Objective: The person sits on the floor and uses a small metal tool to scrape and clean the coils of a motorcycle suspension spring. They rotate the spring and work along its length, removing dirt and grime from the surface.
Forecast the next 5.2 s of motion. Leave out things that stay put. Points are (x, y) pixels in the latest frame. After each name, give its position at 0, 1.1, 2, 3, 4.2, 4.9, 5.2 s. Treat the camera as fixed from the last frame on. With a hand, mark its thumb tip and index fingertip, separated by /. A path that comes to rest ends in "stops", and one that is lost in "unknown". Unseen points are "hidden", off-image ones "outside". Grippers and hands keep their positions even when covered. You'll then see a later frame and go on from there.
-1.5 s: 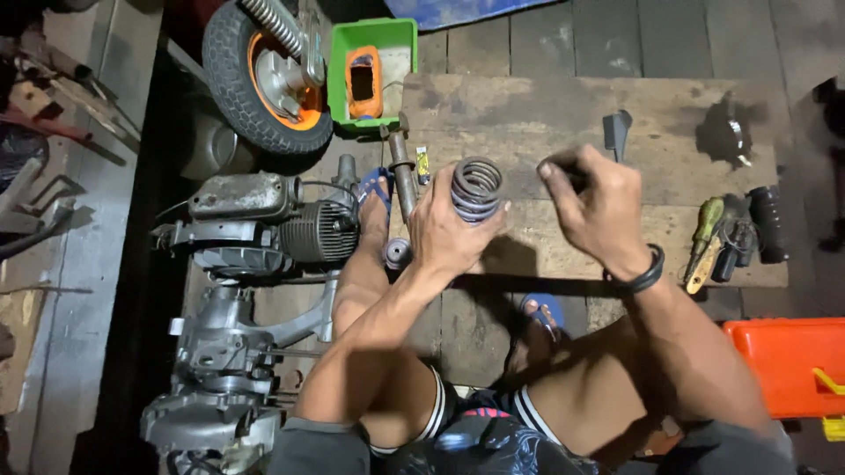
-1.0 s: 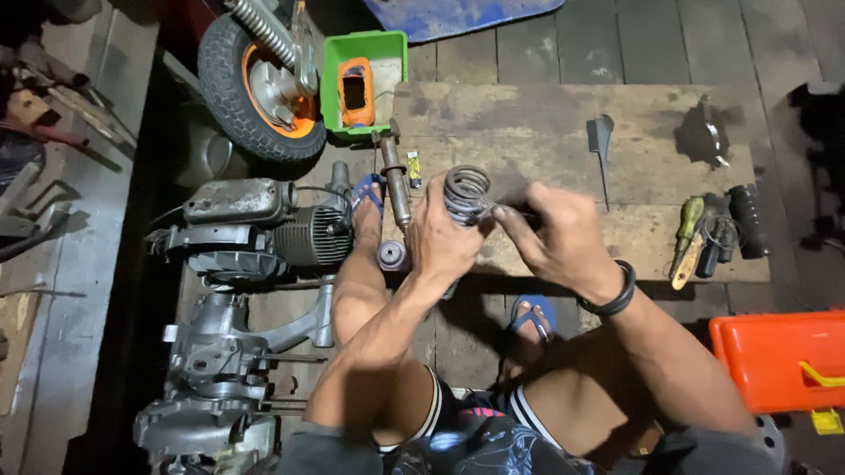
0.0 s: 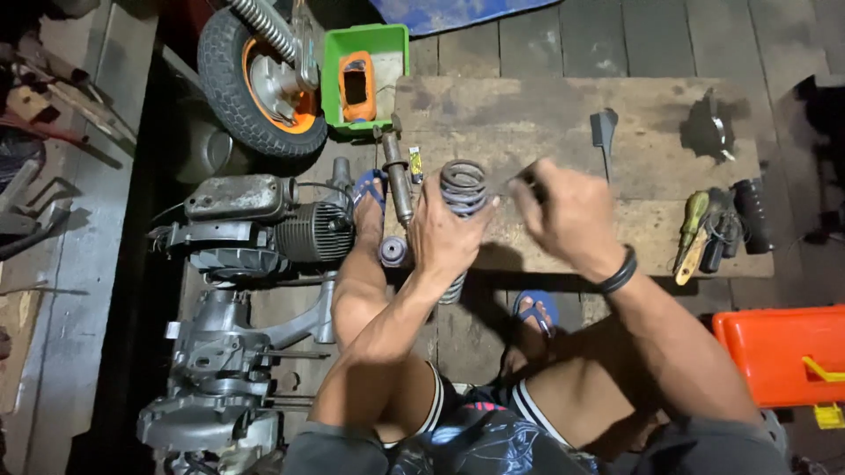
purple-gray coil suspension spring: (459, 222) (460, 233) (463, 239) (458, 248) (466, 255) stops
small metal scraping tool: (520, 183) (516, 174) (512, 185) (530, 172) (509, 185) (513, 186) (502, 197)
left hand: (495, 202)/(448, 173) (498, 208)/(458, 180) (497, 204)/(462, 182) (491, 202)/(457, 179) (503, 210)/(473, 193) stops
right hand: (514, 189)/(529, 189) (512, 181)/(518, 177) (506, 181)/(507, 179) (528, 175)/(527, 162) (502, 184)/(499, 173) (505, 188)/(506, 182) (489, 198)/(490, 193)

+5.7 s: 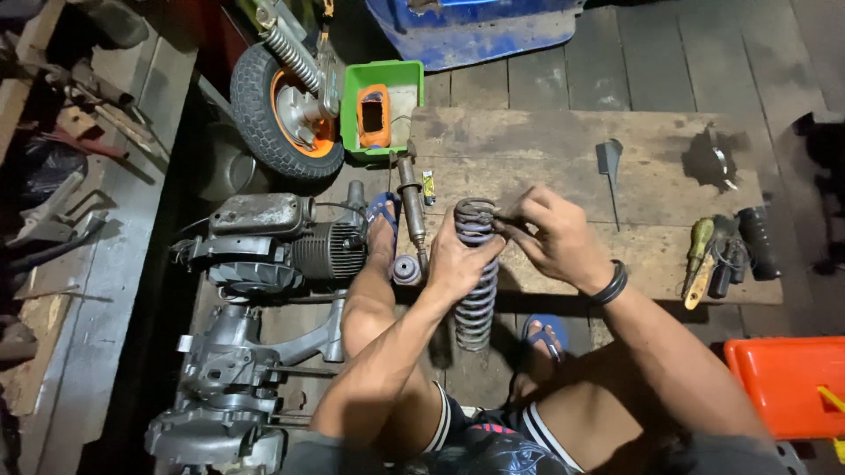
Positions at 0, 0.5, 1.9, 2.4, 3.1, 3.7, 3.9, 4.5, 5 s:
purple-gray coil suspension spring: (475, 272) (472, 260) (484, 260) (479, 267) (471, 260) (457, 253) (464, 254) (483, 268) (481, 264)
small metal scraping tool: (508, 218) (500, 209) (504, 197) (498, 208) (491, 211) (522, 209) (496, 210) (517, 211) (527, 184)
left hand: (507, 235)/(482, 211) (501, 225)/(464, 197) (446, 218)/(457, 200) (439, 207)/(449, 198) (439, 201)/(466, 186) (416, 187)/(406, 186) (421, 211)/(428, 189) (462, 202)/(489, 194) (448, 195)/(454, 189)
right hand: (499, 223)/(505, 221) (488, 215)/(492, 206) (494, 196)/(500, 197) (492, 211)/(497, 210) (479, 214)/(490, 216) (504, 206)/(515, 204) (491, 215)/(494, 208) (507, 212)/(516, 212) (517, 189)/(532, 192)

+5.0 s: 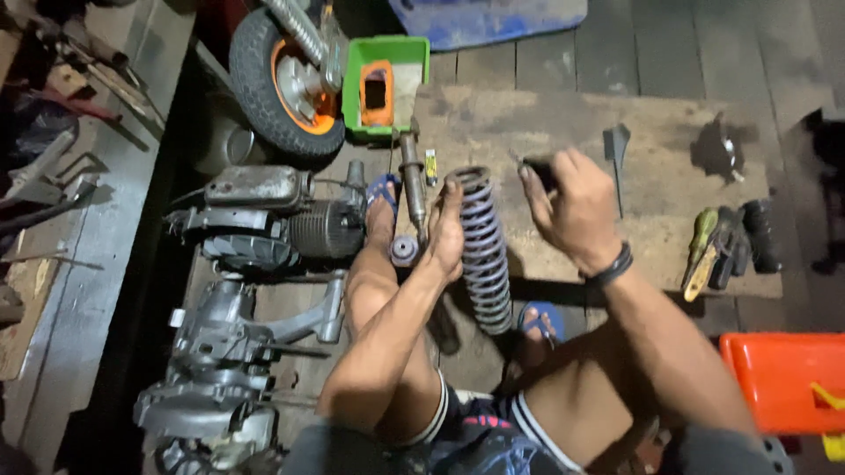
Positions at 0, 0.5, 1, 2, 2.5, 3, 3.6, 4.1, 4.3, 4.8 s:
purple-gray coil suspension spring: (483, 249) (475, 245) (473, 247) (476, 247) (468, 246) stops
small metal scraping tool: (535, 166) (509, 186) (509, 191) (501, 196) (531, 177) (506, 193) (521, 191) (514, 203) (510, 204) (518, 203)
left hand: (452, 176)/(458, 171) (448, 178)/(468, 177) (461, 177)/(471, 179) (460, 183)/(474, 187) (454, 176)/(468, 182) (459, 181)/(473, 182) (455, 182)/(456, 171) (462, 188)/(469, 174) (452, 184)/(467, 175) (452, 189)/(462, 184)
right hand: (524, 172)/(540, 175) (510, 186)/(508, 180) (498, 195)/(511, 195) (492, 203)/(503, 201) (535, 185)/(540, 181) (502, 202)/(511, 201) (521, 200)/(528, 194) (507, 207)/(511, 201) stops

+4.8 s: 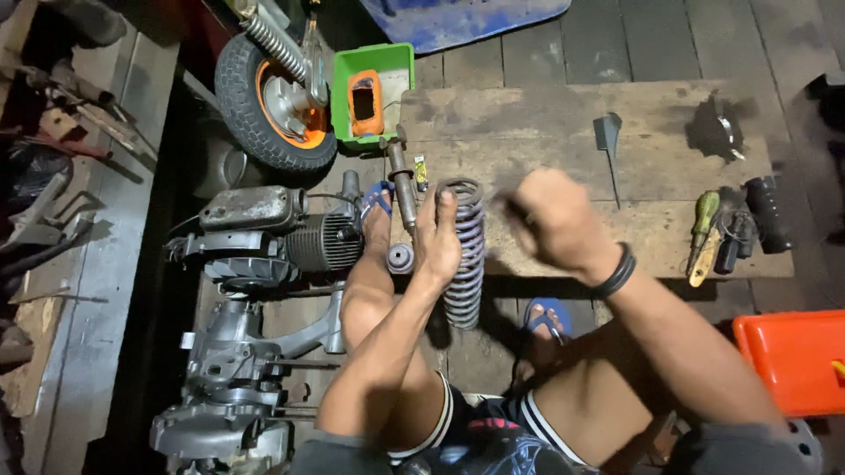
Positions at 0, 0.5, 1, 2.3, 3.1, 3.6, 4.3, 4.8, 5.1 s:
purple-gray coil suspension spring: (465, 252) (464, 268) (471, 278) (471, 279) (469, 274) (467, 277) (469, 278) (475, 281) (479, 286)
small metal scraping tool: (510, 203) (534, 180) (518, 194) (535, 190) (523, 204) (524, 215) (530, 202) (524, 207) (531, 202)
left hand: (441, 195)/(453, 188) (442, 173)/(454, 189) (462, 195)/(499, 210) (468, 193)/(500, 212) (478, 194)/(499, 212) (468, 195)/(484, 208) (468, 197)/(486, 204) (472, 204)/(510, 211) (470, 204)/(509, 216)
right hand: (503, 207)/(504, 205) (531, 184)/(536, 180) (512, 201)/(516, 193) (526, 196)/(529, 189) (514, 212)/(525, 212) (513, 221)/(517, 219) (529, 207)/(535, 199) (521, 211)/(521, 211) (526, 210)/(528, 202)

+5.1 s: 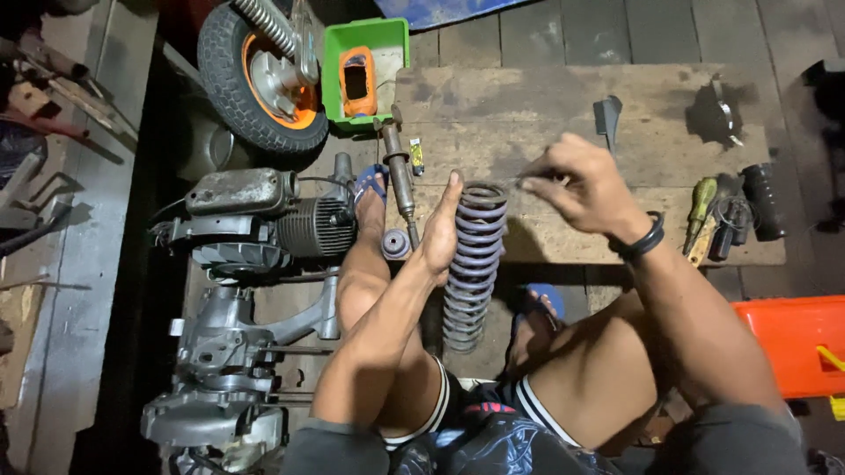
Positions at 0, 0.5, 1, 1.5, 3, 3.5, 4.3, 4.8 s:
small metal scraping tool: (528, 178) (525, 188) (523, 190) (545, 172) (517, 195) stops
left hand: (466, 179)/(505, 193) (464, 174)/(504, 188) (448, 171)/(506, 198) (454, 176)/(507, 196) (449, 175)/(499, 181) (453, 175)/(504, 184) (447, 173)/(484, 172) (450, 175)/(501, 183)
right hand: (523, 186)/(525, 178) (520, 190)/(525, 190) (521, 192)/(527, 190) (540, 179)/(543, 175) (515, 197)/(519, 194) (527, 196)/(532, 196) (519, 195)/(529, 199) (519, 194)/(526, 195)

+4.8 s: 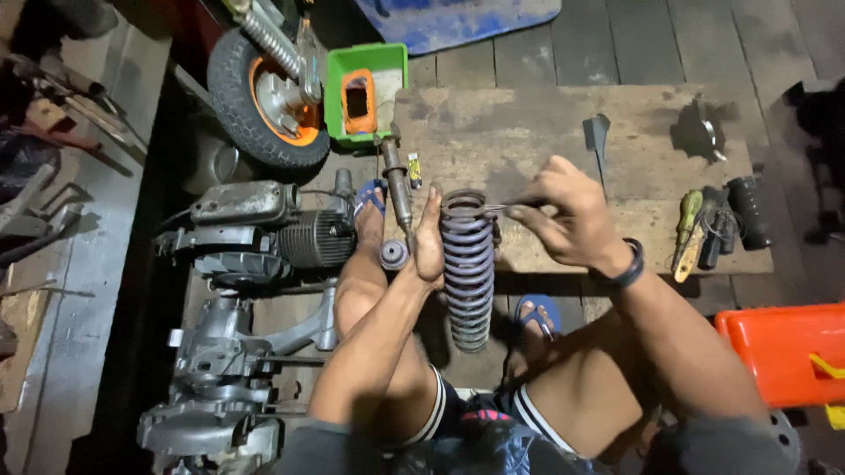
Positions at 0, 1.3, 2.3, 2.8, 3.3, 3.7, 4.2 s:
small metal scraping tool: (511, 206) (535, 202) (537, 185) (527, 211) (523, 207) (537, 218) (539, 226)
left hand: (444, 189)/(493, 198) (425, 198)/(458, 197) (438, 218)/(469, 222) (462, 211)/(500, 224) (463, 214)/(491, 238) (457, 219)/(482, 238) (456, 216)/(479, 236)
right hand: (508, 207)/(516, 209) (535, 205)/(536, 204) (532, 192)/(537, 186) (529, 216)/(528, 217) (525, 209)/(532, 214) (542, 219)/(542, 218) (540, 229)/(544, 229)

